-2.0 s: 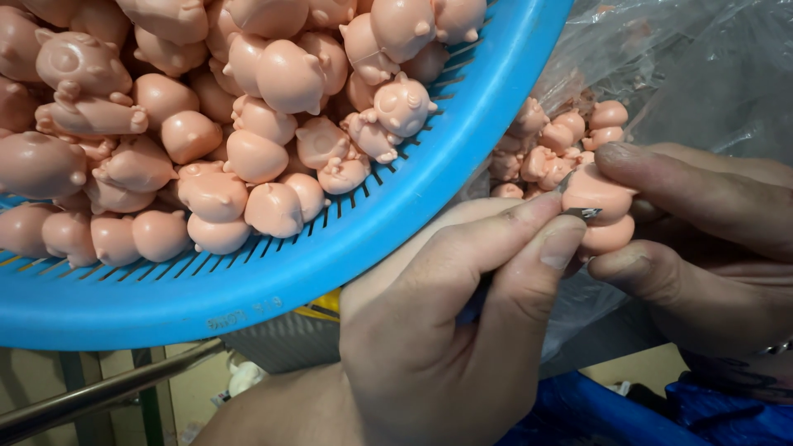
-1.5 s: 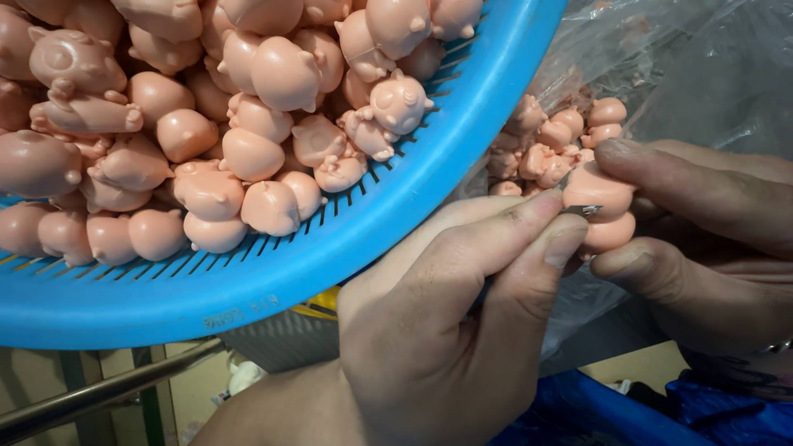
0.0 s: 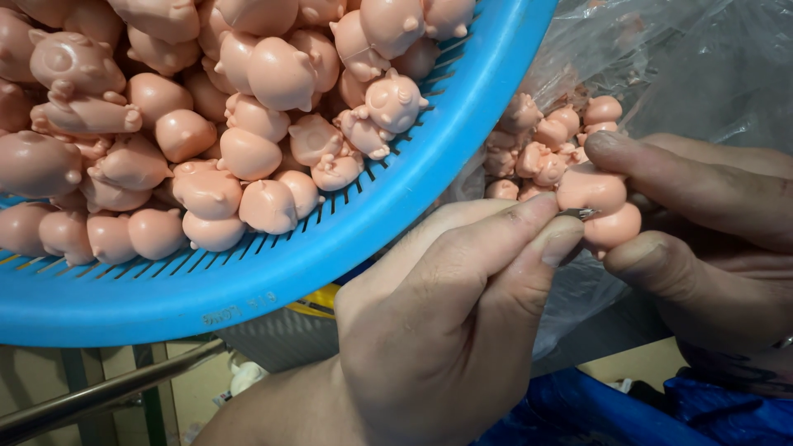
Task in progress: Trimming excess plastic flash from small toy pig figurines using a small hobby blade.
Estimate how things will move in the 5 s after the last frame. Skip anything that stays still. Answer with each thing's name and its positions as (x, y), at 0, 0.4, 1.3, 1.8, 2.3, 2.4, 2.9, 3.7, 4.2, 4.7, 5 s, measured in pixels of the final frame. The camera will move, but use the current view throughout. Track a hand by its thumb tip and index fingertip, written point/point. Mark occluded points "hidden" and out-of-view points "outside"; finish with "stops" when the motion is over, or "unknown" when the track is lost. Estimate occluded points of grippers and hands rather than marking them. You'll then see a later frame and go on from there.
pink plastic pig figurine: (598, 208) (601, 208) (607, 205) (605, 206) (606, 206) (605, 207) (669, 228) (643, 227) (635, 226) stops
small hobby blade: (575, 214) (574, 213) (581, 212) (581, 213) (582, 216) (582, 216) hidden hidden (637, 260) stops
left hand: (567, 244)/(550, 204) (566, 237)/(549, 201) (568, 238)/(551, 204) (569, 239)/(551, 204) (575, 241)/(554, 206) (574, 240)/(554, 205) (620, 292)/(612, 265) (636, 272)/(636, 256) (633, 268)/(640, 252) (624, 280)/(640, 254) (619, 280)/(634, 256)
right hand: (620, 254)/(596, 152) (623, 250)/(592, 150) (633, 246)/(594, 144) (634, 247)/(594, 145) (634, 247)/(592, 148) (634, 247)/(594, 145) (744, 158)/(602, 201) (724, 221)/(615, 166) (706, 213)/(608, 172) (700, 210)/(602, 174) (687, 214)/(600, 178)

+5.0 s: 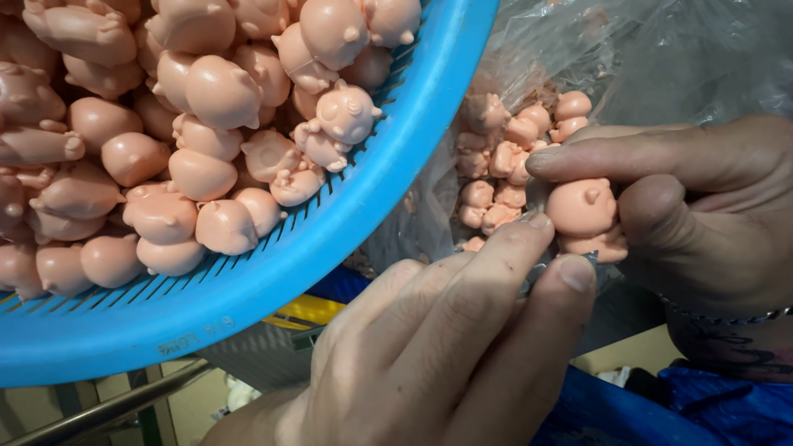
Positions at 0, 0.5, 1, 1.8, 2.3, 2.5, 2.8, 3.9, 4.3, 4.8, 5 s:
pink plastic pig figurine: (586, 219) (580, 221) (573, 218) (582, 225) (571, 224) (571, 224) (572, 224) (569, 223) (571, 226) (571, 226) (578, 224)
small hobby blade: (575, 255) (567, 253) (521, 257) (544, 237) (551, 233) (549, 230) (548, 226) (546, 226) (550, 232) stops
left hand: (563, 277)/(573, 252) (568, 267)/(570, 244) (552, 240)/(555, 235) (553, 280)/(555, 250) (553, 273)/(556, 247) (548, 268)/(549, 241) (536, 257)/(541, 234) (534, 252)/(535, 223) (531, 251)/(531, 222) (535, 250)/(541, 222) (538, 253)/(544, 224)
right hand: (636, 203)/(557, 171) (626, 210)/(553, 169) (615, 199)/(542, 176) (635, 181)/(552, 171) (617, 197)/(532, 174) (615, 196)/(530, 177) (617, 191)/(531, 176) (617, 190)/(529, 178) (618, 197)/(529, 184) (606, 193)/(531, 184) (610, 193)/(534, 183)

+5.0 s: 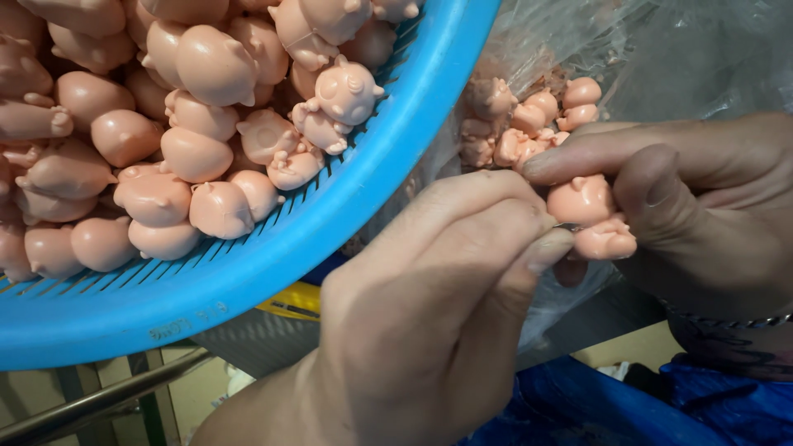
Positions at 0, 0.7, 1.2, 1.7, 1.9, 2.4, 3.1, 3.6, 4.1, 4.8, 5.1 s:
pink plastic pig figurine: (591, 217) (585, 213) (585, 210) (606, 186) (612, 192) (614, 211) (606, 208) (606, 209) (612, 185) (587, 208) (591, 203)
small hobby blade: (567, 227) (562, 222) (558, 222) (522, 257) (508, 270) (575, 249) (560, 241) (560, 241) (575, 250) (537, 227) (561, 237)
left hand: (554, 245)/(562, 216) (555, 246)/(568, 218) (581, 259)/(585, 248) (616, 340)/(639, 347) (598, 324)/(624, 324) (569, 265)/(563, 249) (531, 255)/(521, 241) (527, 255)/(519, 240) (544, 259)/(538, 245) (551, 250)/(545, 233) (535, 251)/(527, 233)
right hand: (627, 184)/(546, 174) (623, 176)/(541, 165) (632, 168)/(549, 165) (687, 158)/(610, 123) (698, 166)/(627, 120) (666, 211)/(637, 143) (664, 228)/(645, 153) (687, 227)/(643, 150) (661, 168)/(604, 126) (605, 246)/(612, 178) (607, 239)/(642, 185)

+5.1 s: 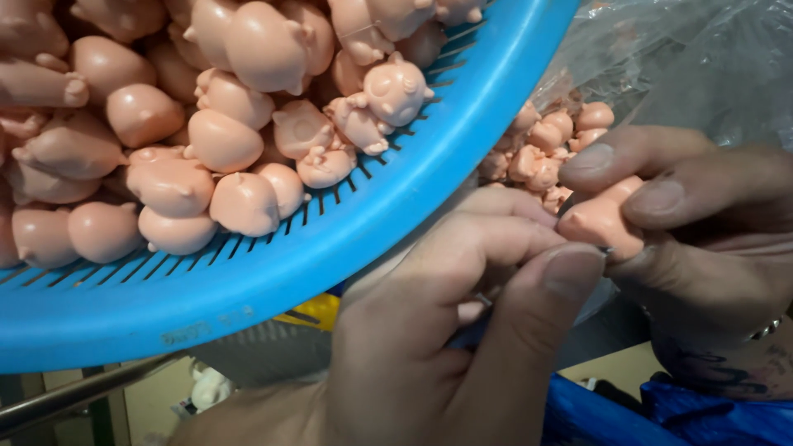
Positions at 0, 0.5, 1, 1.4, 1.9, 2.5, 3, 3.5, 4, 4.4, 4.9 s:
pink plastic pig figurine: (605, 219) (603, 218) (600, 219) (600, 218) (621, 209) (624, 209) (616, 213) (616, 214) (618, 211) (621, 215) (627, 211)
small hobby blade: (602, 250) (605, 242) (609, 255) (605, 245) (607, 235) (600, 225) (596, 225) (595, 227) (607, 242) (597, 225) (611, 236)
left hand: (571, 263)/(567, 245) (573, 268)/(569, 250) (578, 270)/(573, 250) (581, 267)/(578, 247) (585, 272)/(583, 252) (575, 269)/(571, 253) (565, 268)/(562, 254) (567, 269)/(563, 254) (571, 268)/(572, 255) stops
right hand: (616, 255)/(659, 205) (611, 250)/(663, 205) (619, 252)/(648, 203) (626, 251)/(633, 198) (696, 237)/(648, 162) (678, 226)/(594, 171) (666, 234)/(581, 183) (668, 228)/(576, 186) (674, 227)/(577, 188) (674, 230)/(579, 187) (686, 222)/(581, 186)

